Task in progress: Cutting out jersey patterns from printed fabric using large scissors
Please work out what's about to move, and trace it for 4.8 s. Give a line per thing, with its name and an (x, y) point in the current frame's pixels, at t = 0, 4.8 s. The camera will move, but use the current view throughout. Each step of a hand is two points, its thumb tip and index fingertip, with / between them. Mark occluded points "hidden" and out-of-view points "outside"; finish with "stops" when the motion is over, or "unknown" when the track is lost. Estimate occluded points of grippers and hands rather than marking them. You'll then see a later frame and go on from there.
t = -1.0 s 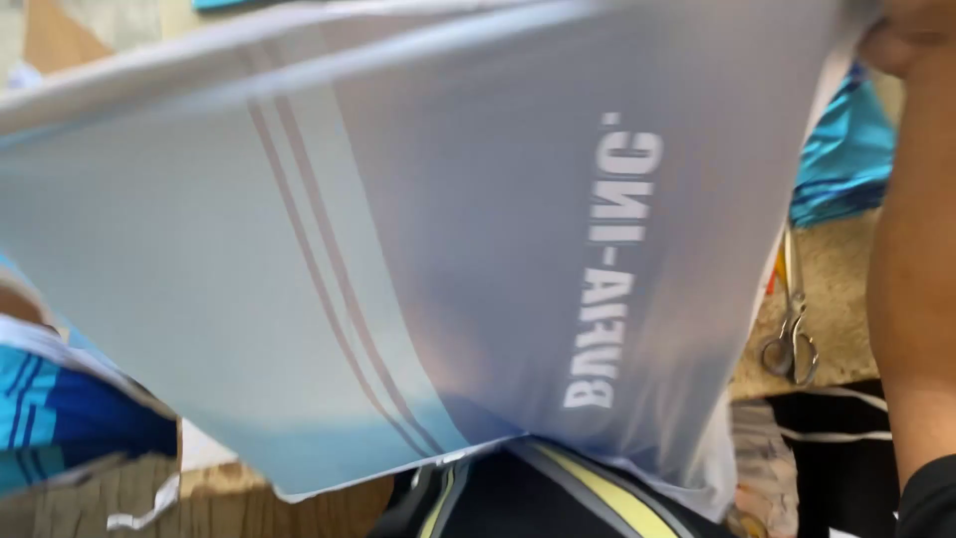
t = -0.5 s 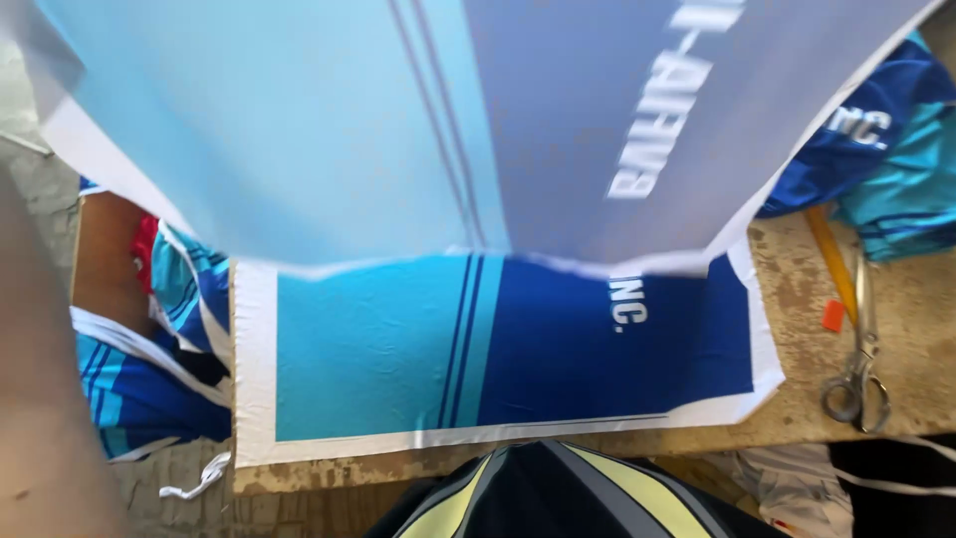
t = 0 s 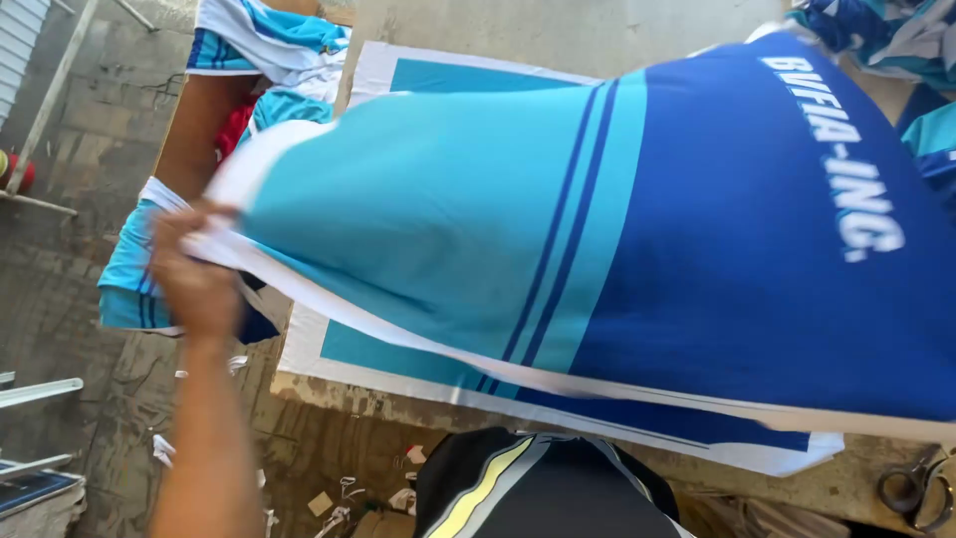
blue and teal printed jersey panel with white border: (597, 232) (580, 273)
left hand: (201, 196)/(217, 174) (307, 359)/(298, 340)
right hand: (909, 435)/(941, 400) (834, 450)/(860, 449)

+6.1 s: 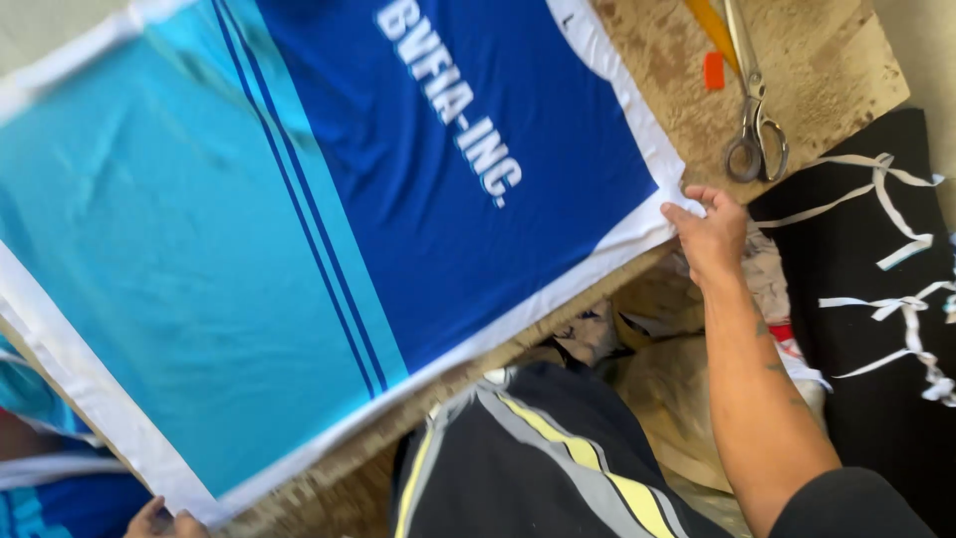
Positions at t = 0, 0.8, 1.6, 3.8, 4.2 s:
blue and teal printed jersey panel with white border: (321, 224) (396, 85) (399, 71) (481, 58) (413, 106)
left hand: (178, 506)/(156, 488) outside outside outside outside
right hand: (664, 203)/(686, 190) (581, 227)/(588, 210) (652, 232)/(660, 240) (651, 203)/(670, 199) (683, 208)/(709, 193)

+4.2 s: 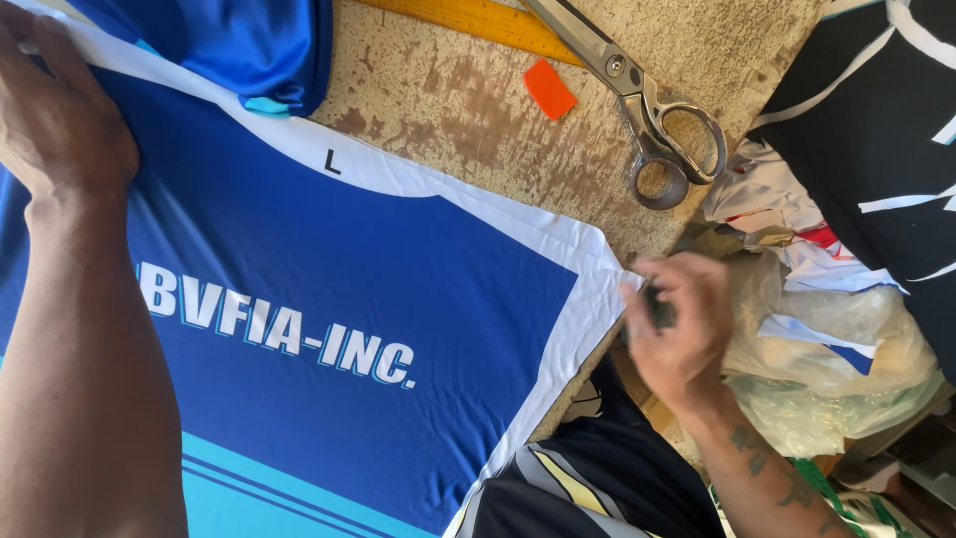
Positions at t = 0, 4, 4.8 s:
blue and teal printed jersey panel with white border: (246, 403) (270, 361) (277, 395)
left hand: (39, 19)/(40, 26) outside outside

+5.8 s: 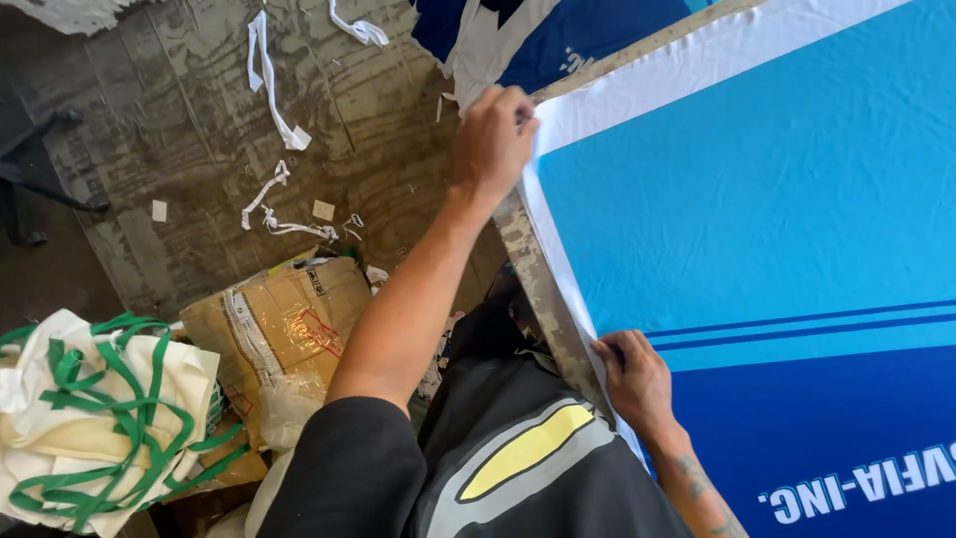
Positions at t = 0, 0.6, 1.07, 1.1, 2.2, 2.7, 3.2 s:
blue and teal printed jersey panel with white border: (807, 299) (828, 299) (811, 312) (815, 316) (787, 286) stops
left hand: (535, 121)/(531, 117) (542, 136)/(532, 104) (537, 158)/(533, 117) (538, 160)/(538, 122) (665, 369)/(712, 347) (742, 406)/(753, 387) outside
right hand: (598, 343)/(601, 344) (604, 343)/(606, 349) (589, 351)/(600, 349) (589, 354)/(601, 347) outside outside unknown

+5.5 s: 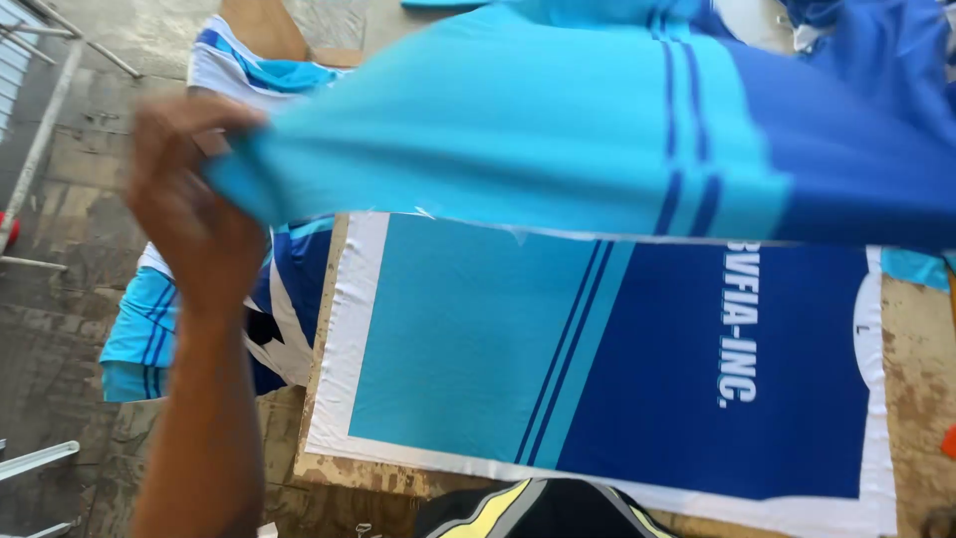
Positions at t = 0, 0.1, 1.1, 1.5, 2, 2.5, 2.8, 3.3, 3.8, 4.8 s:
trimmed blue and teal jersey panel: (657, 134) (650, 183) (581, 288) (577, 307) (570, 314) (561, 351) (564, 350) (558, 337) (589, 304) (569, 310)
left hand: (221, 127)/(248, 123) (304, 239)/(315, 219) (387, 400)/(371, 379) (380, 420)/(360, 400) (378, 430)/(354, 413) (360, 422)/(338, 409) (364, 430)/(342, 412) (361, 426)/(339, 412) (371, 407)/(350, 394) (452, 378)/(435, 340)

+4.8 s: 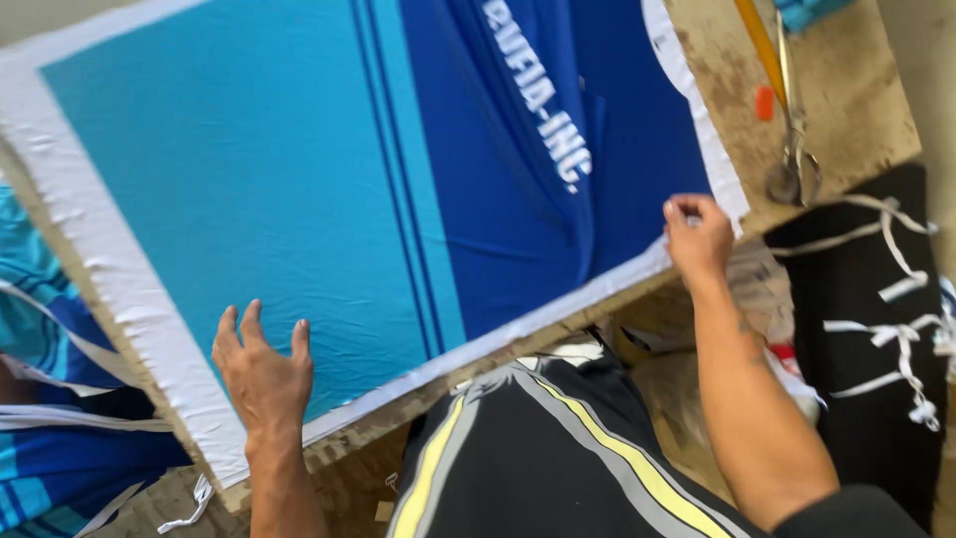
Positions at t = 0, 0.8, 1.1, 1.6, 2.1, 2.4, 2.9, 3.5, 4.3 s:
trimmed blue and teal jersey panel: (388, 187) (428, 169) (443, 145) (459, 129) (505, 31) (500, 39) (496, 47) (513, 35) (500, 50)
left hand: (304, 328)/(256, 305) (507, 308)/(481, 272) (506, 299)/(479, 273) outside outside outside outside outside outside
right hand: (665, 203)/(670, 201) (684, 135)/(703, 129) (707, 165)/(719, 165) (684, 170)/(697, 174) (692, 172)/(702, 160) (689, 178)/(698, 165) stops

